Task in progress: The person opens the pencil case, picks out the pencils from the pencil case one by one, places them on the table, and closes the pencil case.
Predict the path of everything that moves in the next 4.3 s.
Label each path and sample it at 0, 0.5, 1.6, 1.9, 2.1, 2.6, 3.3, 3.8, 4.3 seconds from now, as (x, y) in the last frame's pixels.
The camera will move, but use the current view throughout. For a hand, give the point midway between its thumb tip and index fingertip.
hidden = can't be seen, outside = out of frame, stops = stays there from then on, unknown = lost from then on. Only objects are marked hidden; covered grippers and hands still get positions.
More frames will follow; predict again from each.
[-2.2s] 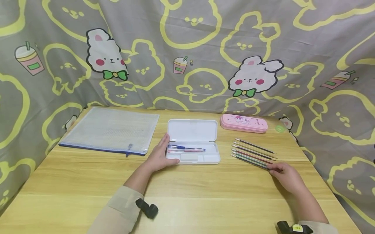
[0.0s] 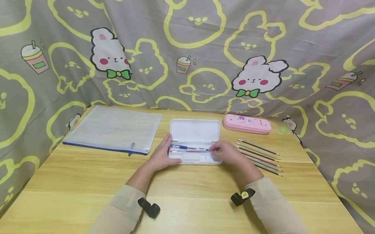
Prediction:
teal pencil: hidden hidden (193, 152) (193, 152) (193, 152) (197, 145) (244, 158) (255, 166) (257, 169)
right hand: (212, 153) (208, 155) (207, 155) (207, 154) (207, 154) (218, 149) (257, 163) (270, 173) (272, 176)

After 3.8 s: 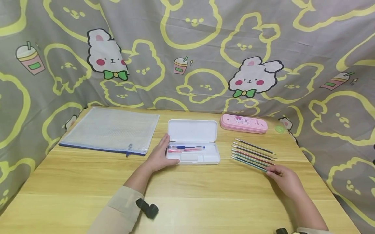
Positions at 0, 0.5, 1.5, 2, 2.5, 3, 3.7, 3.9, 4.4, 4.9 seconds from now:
right hand: (267, 172) (269, 175) (267, 175) (257, 162) (232, 138) (219, 123) (219, 124) (220, 128) (222, 142) (218, 152)

